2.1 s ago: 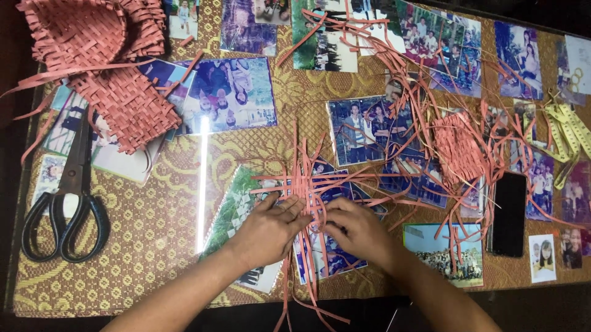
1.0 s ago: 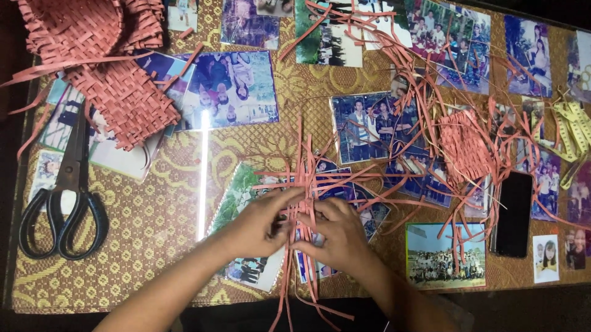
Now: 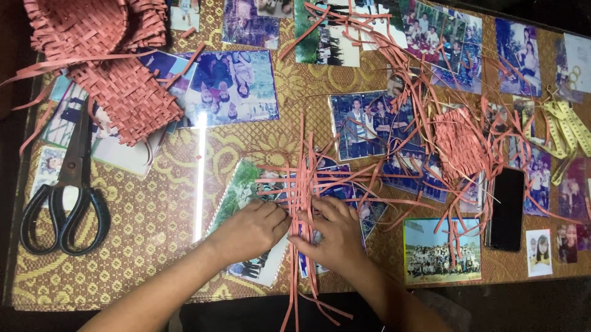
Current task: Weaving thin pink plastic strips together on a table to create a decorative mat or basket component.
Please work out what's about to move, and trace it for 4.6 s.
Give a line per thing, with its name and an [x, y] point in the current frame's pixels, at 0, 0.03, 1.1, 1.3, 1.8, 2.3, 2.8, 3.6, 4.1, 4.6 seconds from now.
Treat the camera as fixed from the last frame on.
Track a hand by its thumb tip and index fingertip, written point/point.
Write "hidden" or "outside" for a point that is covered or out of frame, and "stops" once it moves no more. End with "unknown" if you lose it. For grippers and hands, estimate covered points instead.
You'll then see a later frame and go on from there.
left hand: [285, 225]/[283, 225] [285, 225]/[283, 224] [268, 230]/[286, 223] [261, 226]/[274, 219] [264, 223]/[267, 218] [286, 233]/[302, 217] [295, 225]/[296, 223] [296, 223]/[298, 222] [293, 226]/[297, 220] [295, 224]/[304, 214]
right hand: [294, 239]/[297, 215] [294, 238]/[298, 215] [295, 239]/[300, 214] [295, 239]/[299, 214] [296, 240]/[298, 214] [320, 239]/[309, 222] [319, 226]/[321, 227] [320, 222]/[327, 229] [318, 219]/[322, 229] [326, 223]/[325, 218]

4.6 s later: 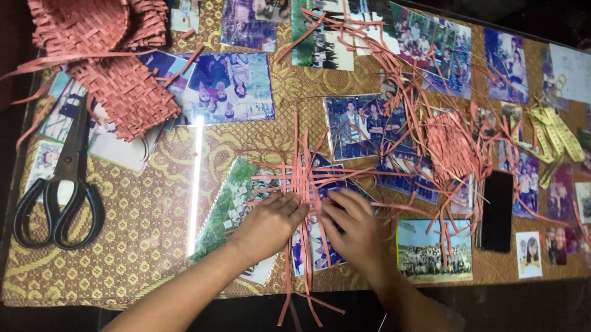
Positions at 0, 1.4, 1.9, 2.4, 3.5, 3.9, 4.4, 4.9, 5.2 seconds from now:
partly woven pink strip lattice: [301, 192] [300, 193] [299, 191] [287, 199] [285, 191] stops
left hand: [294, 218]/[303, 209] [296, 221]/[303, 210] [296, 222]/[305, 201] [276, 229]/[272, 219] [275, 222]/[280, 208] [225, 202]/[227, 196] [261, 225]/[262, 214] [255, 231]/[265, 219] [258, 232]/[265, 224]
right hand: [324, 216]/[324, 211] [296, 254]/[286, 249] [308, 220]/[307, 208] [297, 226]/[294, 213] [292, 230]/[291, 214] stops

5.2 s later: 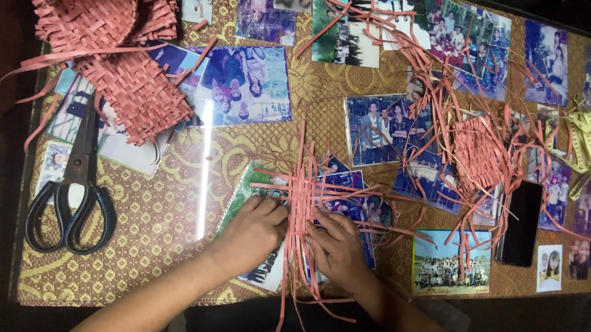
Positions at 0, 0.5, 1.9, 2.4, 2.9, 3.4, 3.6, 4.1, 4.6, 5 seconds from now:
left hand: [274, 239]/[281, 231] [283, 237]/[292, 230] [287, 206]/[295, 191] [300, 202]/[295, 177] [303, 197]/[298, 170] [302, 196]/[301, 173] [303, 196]/[300, 177] [307, 198]/[301, 176] [313, 211]/[317, 199] [309, 211]/[315, 197]
right hand: [306, 238]/[306, 224] [305, 239]/[306, 223] [311, 196]/[307, 188] [311, 195]/[306, 177] [311, 191]/[307, 180] [312, 189]/[307, 179] [312, 189]/[307, 182] [328, 234]/[337, 206] [338, 245]/[344, 220] [335, 261]/[341, 250]

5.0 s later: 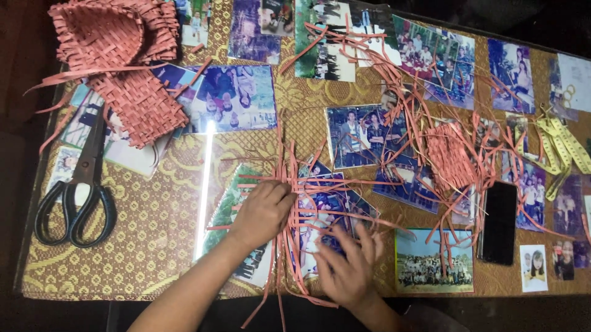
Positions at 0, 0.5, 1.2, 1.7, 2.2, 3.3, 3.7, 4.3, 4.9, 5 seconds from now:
partly woven pink strip lattice: [287, 202] [285, 201] [285, 200] [290, 204] [285, 199] [282, 194] [283, 192] [286, 192] stops
left hand: [291, 208]/[297, 194] [304, 212]/[295, 197] [300, 210]/[292, 200] [280, 198]/[297, 182] [273, 215]/[275, 206] [276, 220]/[276, 199] [277, 212]/[275, 194] [278, 214]/[278, 194] stops
right hand: [314, 251]/[317, 239] [313, 255]/[314, 235] [363, 296]/[359, 258] [309, 231]/[308, 210] [300, 236]/[301, 211] [291, 206]/[285, 197] [296, 203]/[287, 195] [298, 203]/[295, 192] [298, 203]/[293, 188] [296, 198]/[294, 186]

